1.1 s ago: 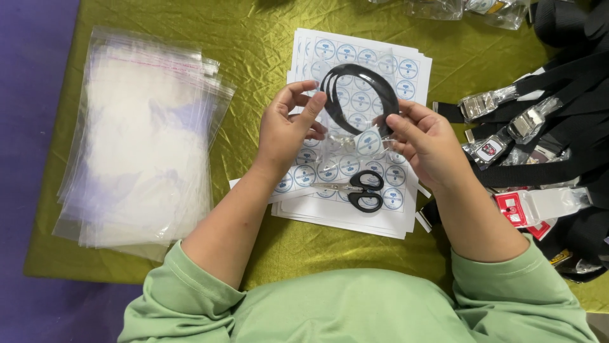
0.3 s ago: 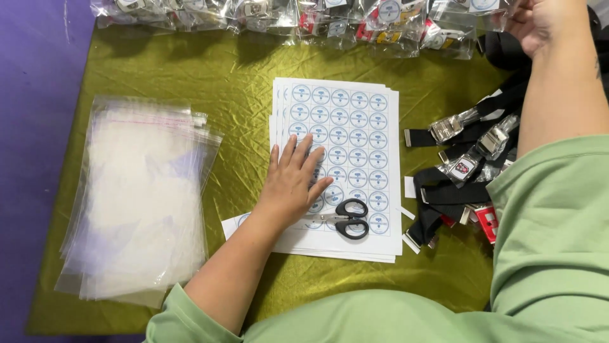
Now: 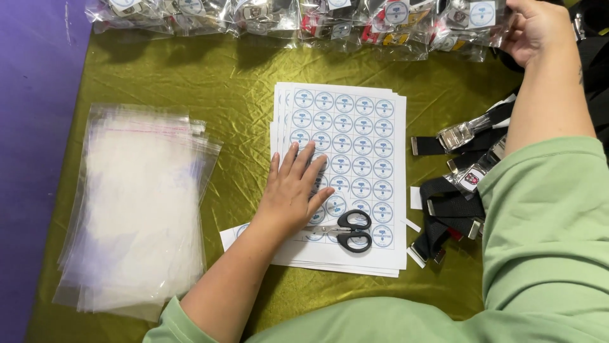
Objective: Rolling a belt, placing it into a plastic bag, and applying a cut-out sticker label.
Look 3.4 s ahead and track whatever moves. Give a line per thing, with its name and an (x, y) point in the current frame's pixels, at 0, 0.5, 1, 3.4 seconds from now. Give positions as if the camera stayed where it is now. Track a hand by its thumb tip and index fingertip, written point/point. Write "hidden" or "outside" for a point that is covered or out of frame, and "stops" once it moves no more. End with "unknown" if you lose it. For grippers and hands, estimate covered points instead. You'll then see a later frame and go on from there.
right hand: outside/(515, 6) (492, 8)/(506, 16) (495, 11)/(506, 11) (534, 112)/(534, 114)

